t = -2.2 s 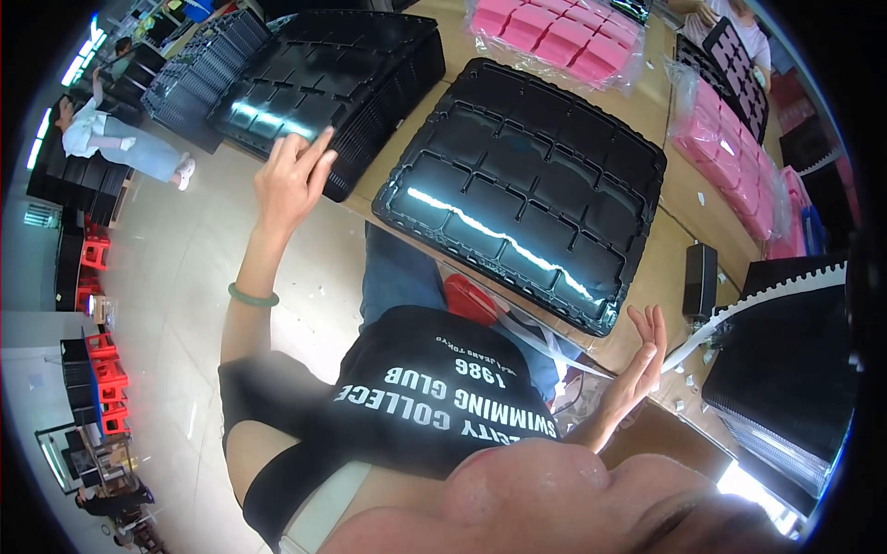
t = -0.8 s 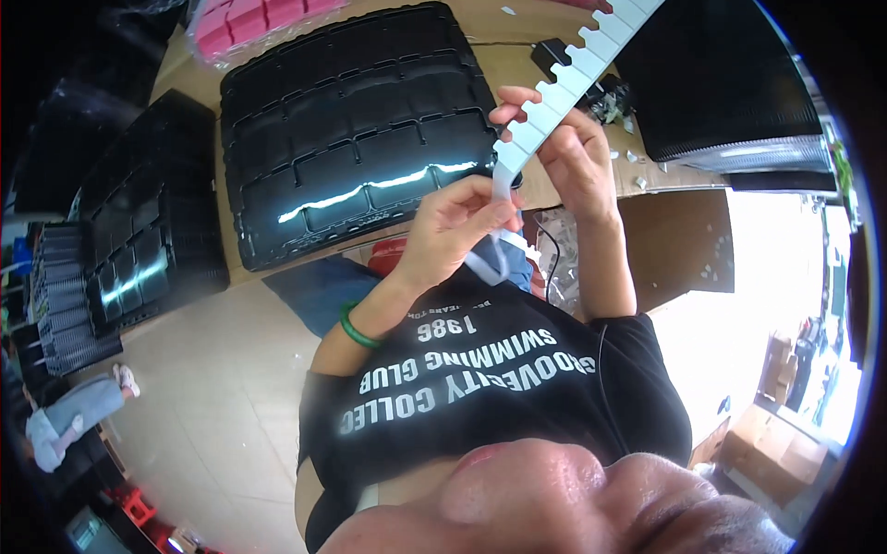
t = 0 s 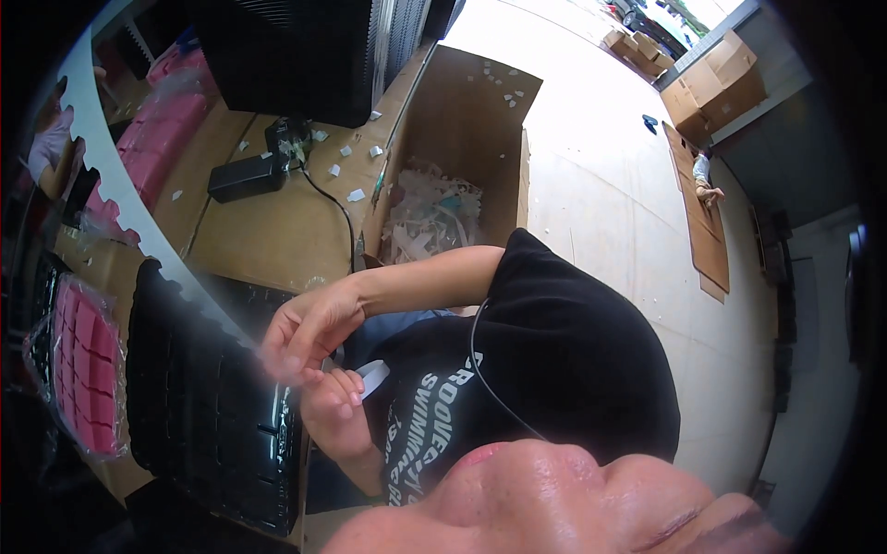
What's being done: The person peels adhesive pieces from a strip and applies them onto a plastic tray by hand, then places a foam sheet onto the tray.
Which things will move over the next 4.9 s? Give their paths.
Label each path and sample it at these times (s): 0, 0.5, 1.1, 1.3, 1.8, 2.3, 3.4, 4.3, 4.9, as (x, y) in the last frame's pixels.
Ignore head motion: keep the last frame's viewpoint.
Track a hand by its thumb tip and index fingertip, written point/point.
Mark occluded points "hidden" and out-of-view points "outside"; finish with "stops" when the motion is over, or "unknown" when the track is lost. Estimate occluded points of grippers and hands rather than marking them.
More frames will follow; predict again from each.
white notched adhesive strip: (166, 263) (293, 271) (255, 267) (227, 292) (236, 302) (228, 315) (276, 261) stops
left hand: (326, 405)/(323, 374) (355, 374)/(356, 364) (278, 334)/(268, 307) (256, 342)/(270, 338) (278, 370)/(265, 353) (276, 369)/(231, 353) (338, 330)/(268, 340) (353, 353)/(273, 344) (352, 369)/(273, 348)
right hand: (289, 373)/(290, 383) (319, 326)/(301, 322) (287, 312)/(273, 321) (284, 318)/(275, 325) (276, 287)/(279, 284) (289, 290)/(290, 281) (395, 239)/(396, 238) (402, 251)/(401, 251) (403, 256)/(401, 258)

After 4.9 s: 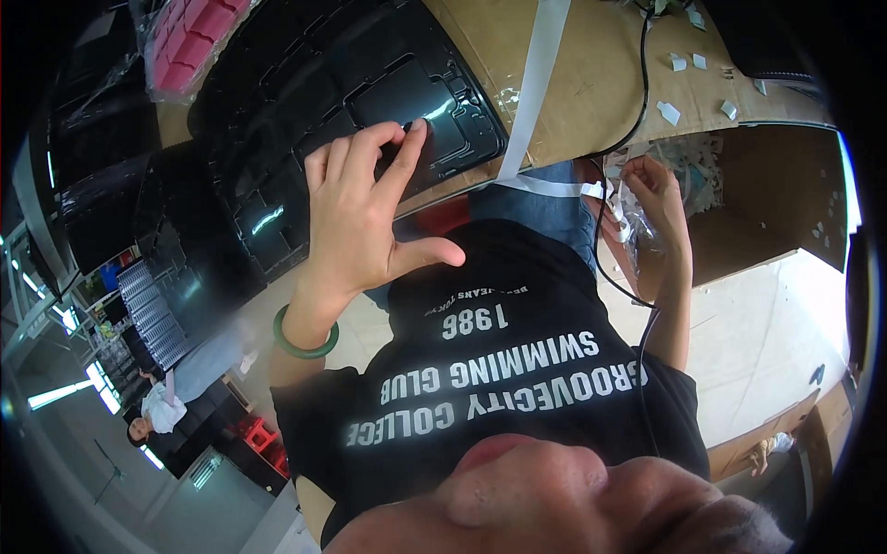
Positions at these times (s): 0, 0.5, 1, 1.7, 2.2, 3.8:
left hand: (468, 259)/(420, 135) (488, 269)/(417, 134) (504, 265)/(419, 135) (499, 245)/(427, 129) (501, 239)/(428, 129) (485, 254)/(456, 205)
right hand: (627, 178)/(625, 176) (623, 175)/(620, 172) (620, 174)/(617, 171) (661, 177)/(674, 175) (489, 167)/(466, 149) unknown

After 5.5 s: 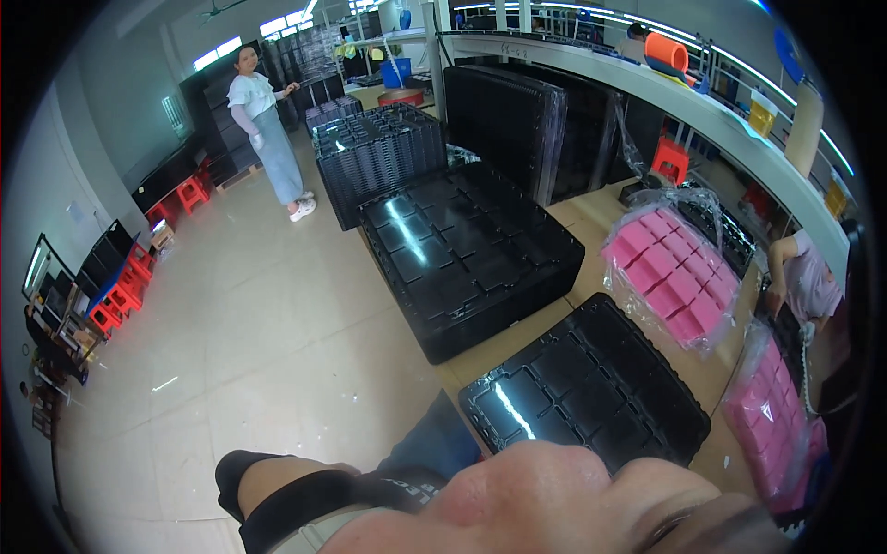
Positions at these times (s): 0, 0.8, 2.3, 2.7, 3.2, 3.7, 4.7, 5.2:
left hand: (269, 455)/(276, 444) (373, 439)/(379, 437) (458, 461)/(476, 439) outside outside (570, 551)/outside outside outside
right hand: (593, 448)/(595, 451) (560, 530)/(564, 533) outside (696, 531)/(699, 526) outside/(632, 550) outside/(595, 547) (698, 422)/(702, 421) (698, 423)/(702, 419)

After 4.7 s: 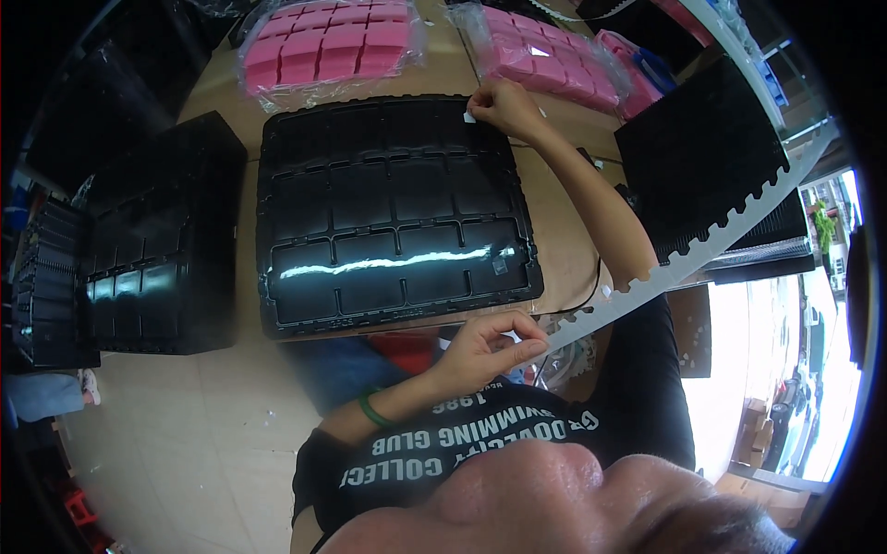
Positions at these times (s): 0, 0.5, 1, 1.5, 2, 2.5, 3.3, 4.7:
white notched adhesive strip: (651, 284) (648, 275) (645, 271) (633, 267) (616, 241) (597, 261) (479, 370) (351, 366)
left hand: (537, 350)/(544, 348) (534, 346)/(540, 345) (533, 346)/(539, 345) (528, 344)/(534, 342) (509, 326)/(515, 322) (488, 302)/(500, 315) (498, 371)/(495, 367) (483, 359)/(483, 356)
right hand: (472, 110)/(474, 106) (472, 110)/(473, 104) (471, 116)/(472, 110) (476, 117)/(479, 112) (593, 211)/(596, 208) (549, 284)/(539, 267) (316, 116)/(319, 111) (312, 119)/(314, 114)

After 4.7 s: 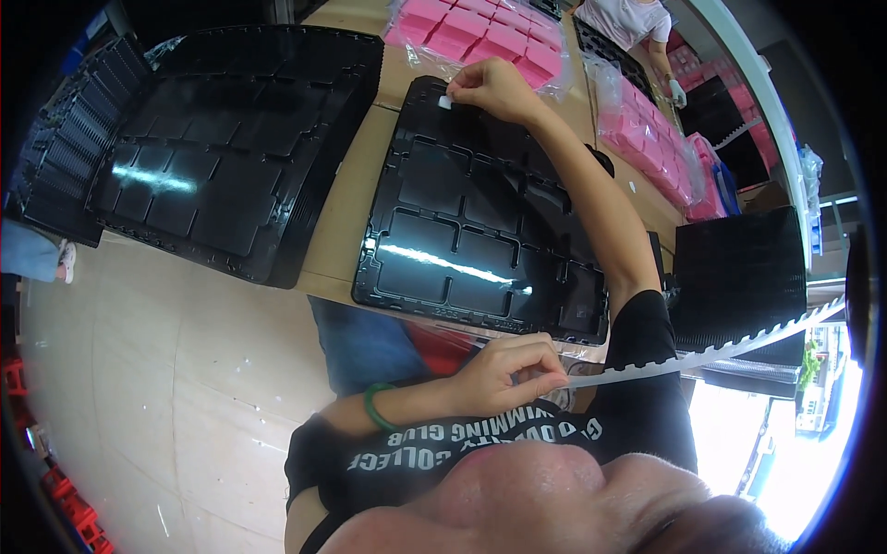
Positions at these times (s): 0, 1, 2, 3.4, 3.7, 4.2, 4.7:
white notched adhesive strip: (679, 364) (661, 325) (668, 395) (666, 384) (718, 348) (745, 355) (721, 270)
small adhesive piece: hidden hidden (433, 264) (408, 252) (409, 269) (409, 269) hidden
left hand: (559, 384)/(555, 381) (552, 358)/(550, 364) (560, 423)/(556, 416) (560, 412)/(554, 406) (552, 445)/(593, 389) (547, 366)/(579, 341) (662, 318)/(700, 328)
right hand: (453, 99)/(454, 95) (627, 343)/(618, 322) (450, 257)/(449, 251) (421, 252)/(419, 241) (533, 270)/(527, 271) (657, 382)/(656, 381) (653, 226)/(657, 212)

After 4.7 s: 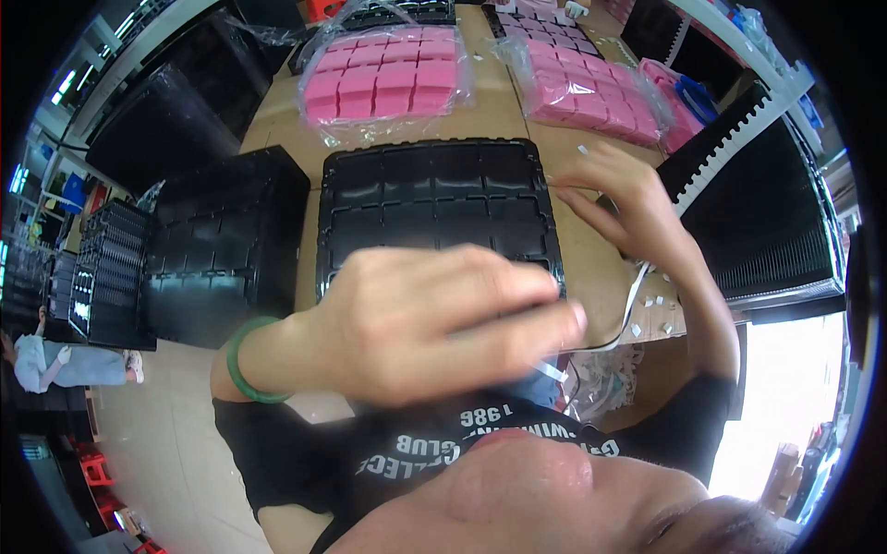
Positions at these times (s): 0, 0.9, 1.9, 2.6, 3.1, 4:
pink foam sheet with cross cutouts: (383, 73) (391, 72) (458, 143) (453, 230) (447, 233) (440, 244)
left hand: (507, 315)/(554, 314) (415, 83)/(417, 52) (358, 171)/(379, 163) (342, 302)/(360, 283) (334, 298)/(352, 279) (379, 336)/(406, 303)
right hand: (571, 198)/(567, 182) (442, 58)/(440, 55) (563, 208)/(548, 193) (553, 305)/(544, 293) (545, 314)/(539, 303) (540, 317)/(535, 304)

